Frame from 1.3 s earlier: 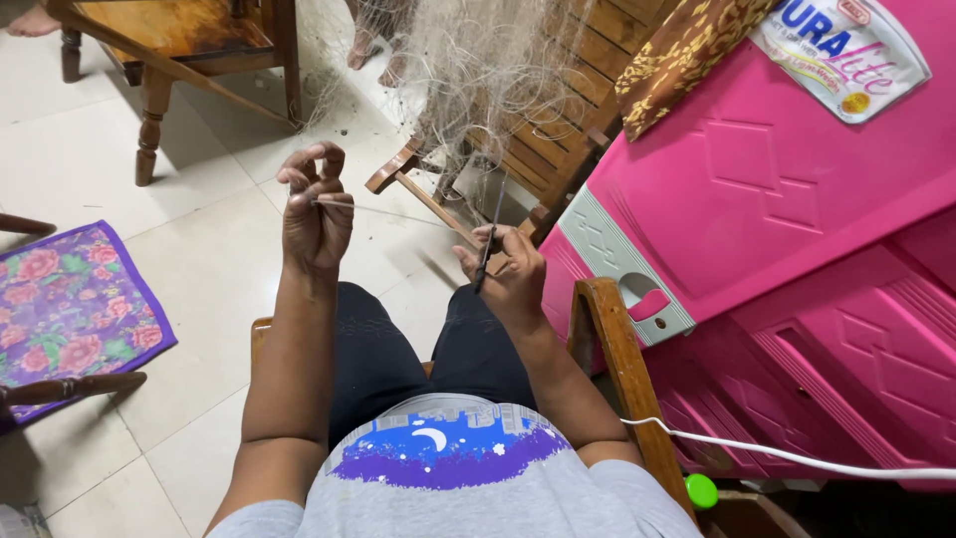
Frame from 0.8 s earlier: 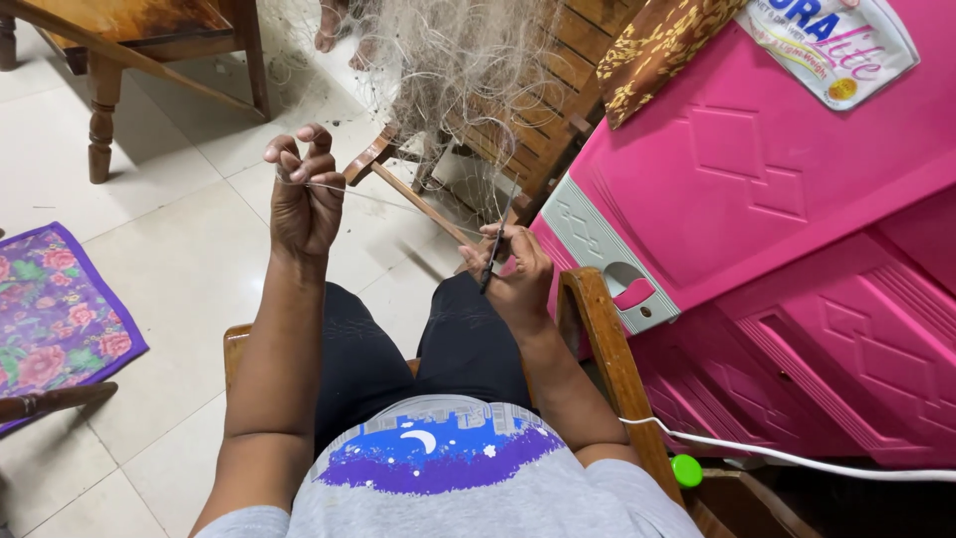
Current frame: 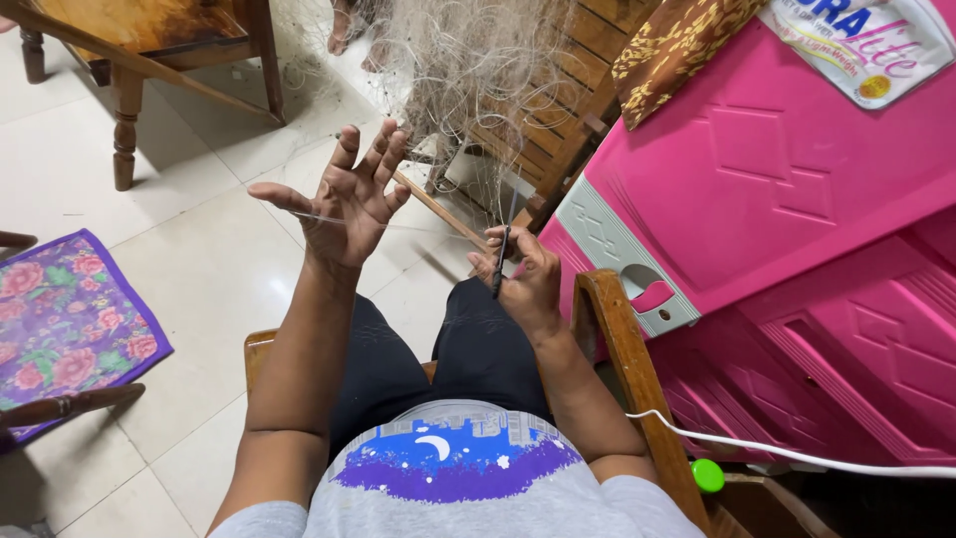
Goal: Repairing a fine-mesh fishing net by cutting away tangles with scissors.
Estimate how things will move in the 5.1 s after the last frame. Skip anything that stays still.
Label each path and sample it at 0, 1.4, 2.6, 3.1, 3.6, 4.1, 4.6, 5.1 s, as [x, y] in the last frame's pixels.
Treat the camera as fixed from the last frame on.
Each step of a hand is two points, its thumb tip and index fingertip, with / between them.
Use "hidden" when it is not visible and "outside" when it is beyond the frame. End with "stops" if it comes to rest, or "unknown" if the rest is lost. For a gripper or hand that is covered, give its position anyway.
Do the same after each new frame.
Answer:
metal scissors with black handles: [502, 251] [502, 252] [418, 256] [410, 252] [406, 247] [404, 244] [403, 249] [472, 205]
tangled fine-mesh fishing net: [475, 78] [474, 86] [483, 87] [489, 87] [487, 92] [488, 92] [484, 88] [474, 86]
left hand: [258, 193]/[351, 130] [245, 192]/[333, 122] [278, 222]/[357, 145] [289, 228]/[368, 152] [288, 224]/[371, 145] [284, 223]/[375, 143] [277, 219]/[370, 136] [274, 199]/[360, 130]
right hand: [471, 253]/[489, 235] [469, 263]/[486, 238] [401, 311]/[403, 320] [383, 304]/[400, 311] [380, 298]/[399, 306] [380, 294]/[400, 304] [388, 311]/[408, 314] [446, 262]/[492, 243]

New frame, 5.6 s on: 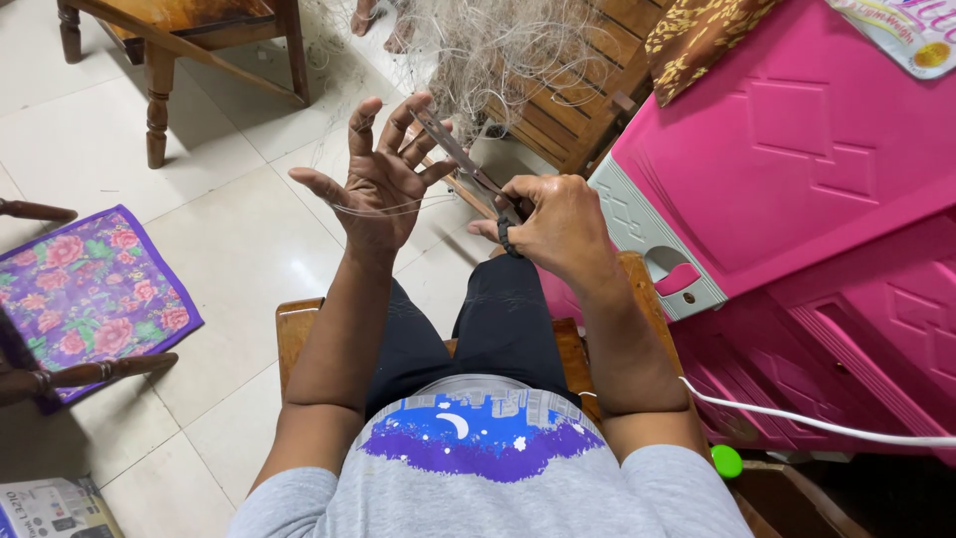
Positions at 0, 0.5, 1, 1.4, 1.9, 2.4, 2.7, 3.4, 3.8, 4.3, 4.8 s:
metal scissors with black handles: [474, 172] [466, 172] [455, 192] [484, 179] [486, 177] [488, 175] [487, 171] [477, 179] [479, 164] [468, 148] [466, 145]
tangled fine-mesh fishing net: [500, 54] [499, 64] [500, 65] [502, 67] [510, 76] [516, 79] [516, 81] [504, 69] [498, 64] stops
left hand: [292, 174]/[375, 102] [293, 178]/[379, 108] [286, 178]/[375, 105] [288, 170]/[380, 103] [307, 189]/[401, 112] [325, 196]/[418, 120] [323, 192]/[418, 118] [278, 176]/[381, 101] [263, 165]/[364, 99] [260, 166]/[364, 100] [264, 167]/[372, 103]
right hand: [468, 230]/[504, 213] [468, 226]/[499, 210] [471, 250]/[496, 227] [491, 240]/[524, 219] [489, 233]/[532, 216] [490, 230]/[538, 216] [496, 222]/[535, 211] [491, 231]/[519, 209] [486, 223]/[516, 199] [476, 212]/[513, 183] [477, 202]/[510, 172]

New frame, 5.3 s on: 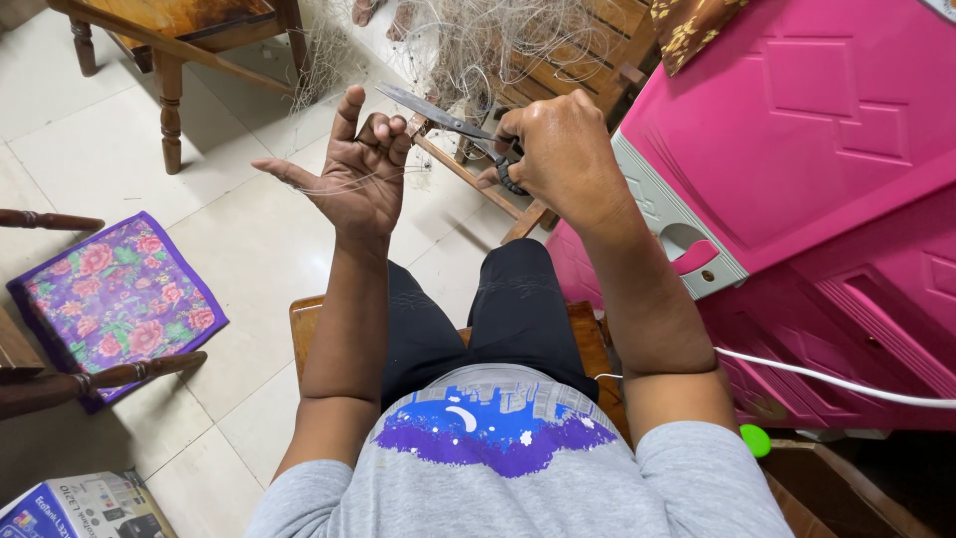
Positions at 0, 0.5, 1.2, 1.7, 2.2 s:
metal scissors with black handles: [462, 129] [462, 131] [502, 153] [469, 140] [450, 156]
left hand: [257, 168]/[359, 93] [258, 168]/[361, 93] [259, 150]/[336, 94] [255, 134]/[303, 105] [259, 132]/[301, 118]
right hand: [503, 173]/[505, 151] [486, 181]/[505, 151] [467, 171]/[477, 160] [458, 194]/[476, 184] [448, 212]/[466, 201]

